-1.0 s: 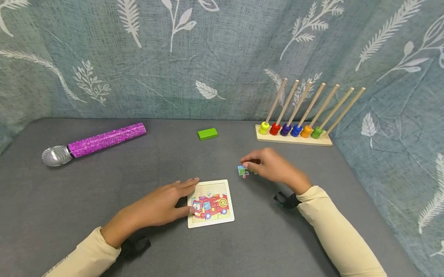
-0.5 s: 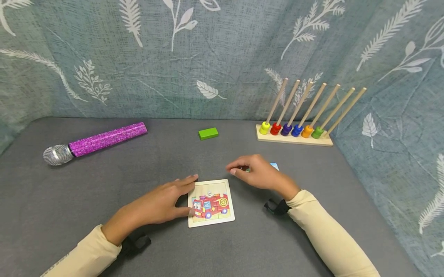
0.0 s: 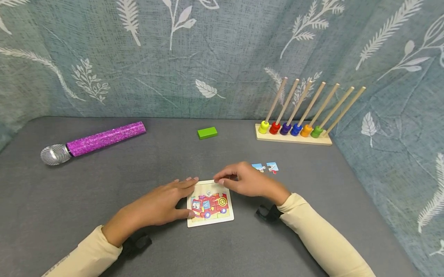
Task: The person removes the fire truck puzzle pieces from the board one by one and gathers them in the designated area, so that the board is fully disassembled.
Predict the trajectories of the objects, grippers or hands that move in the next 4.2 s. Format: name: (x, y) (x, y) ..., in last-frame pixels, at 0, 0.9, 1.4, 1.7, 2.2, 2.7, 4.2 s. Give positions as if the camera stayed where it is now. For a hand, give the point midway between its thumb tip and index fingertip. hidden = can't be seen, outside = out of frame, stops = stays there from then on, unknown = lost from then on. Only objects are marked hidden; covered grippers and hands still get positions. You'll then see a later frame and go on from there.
puzzle piece with fire truck windshield: (196, 204) (196, 204) (196, 204) (196, 204) (197, 203) (196, 203) (229, 185)
right hand: (209, 180) (197, 192) (195, 192) (195, 193) (194, 193) (191, 195) (220, 177)

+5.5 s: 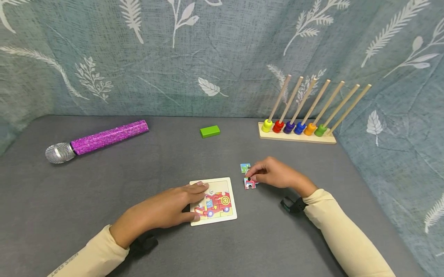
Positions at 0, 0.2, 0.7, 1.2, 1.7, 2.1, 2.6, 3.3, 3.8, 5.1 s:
right hand: (240, 177) (240, 177) (239, 176) (240, 176) (235, 177) (228, 181) (215, 184) (209, 188) stops

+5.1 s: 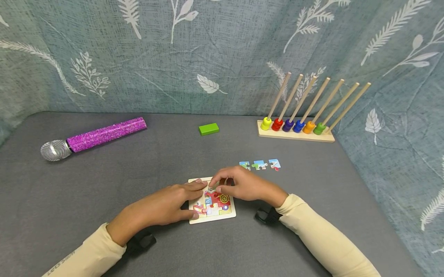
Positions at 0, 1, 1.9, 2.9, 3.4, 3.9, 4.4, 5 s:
puzzle piece with red cab and blue window: (210, 199) (211, 199) (213, 199) (237, 190) (250, 184) (259, 181) (265, 181) (264, 181)
right hand: (205, 187) (203, 188) (205, 195) (224, 180) (238, 174) (247, 172) (253, 172) (252, 172)

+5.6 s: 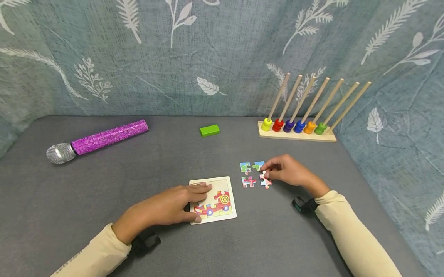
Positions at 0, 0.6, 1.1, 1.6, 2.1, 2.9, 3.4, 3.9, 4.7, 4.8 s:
right hand: (254, 172) (247, 169) (235, 174) (228, 177) (221, 181) (213, 185) (212, 188) stops

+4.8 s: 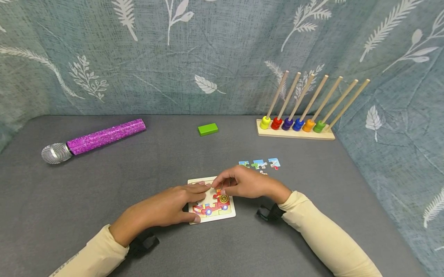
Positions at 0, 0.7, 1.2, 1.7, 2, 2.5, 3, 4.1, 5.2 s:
red puzzle piece with yellow hose reel: (223, 198) (223, 199) (222, 199) (222, 199) (222, 199) (225, 196) (235, 190) (258, 179) (276, 171)
right hand: (210, 189) (211, 195) (211, 194) (211, 195) (213, 194) (216, 189) (225, 185) (245, 174) (263, 165)

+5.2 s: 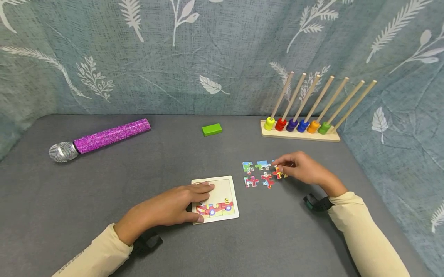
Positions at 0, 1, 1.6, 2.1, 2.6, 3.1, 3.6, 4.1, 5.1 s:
right hand: (266, 166) (266, 172) (266, 167) (253, 171) (237, 181) (219, 187) (203, 197) (197, 199) (197, 205)

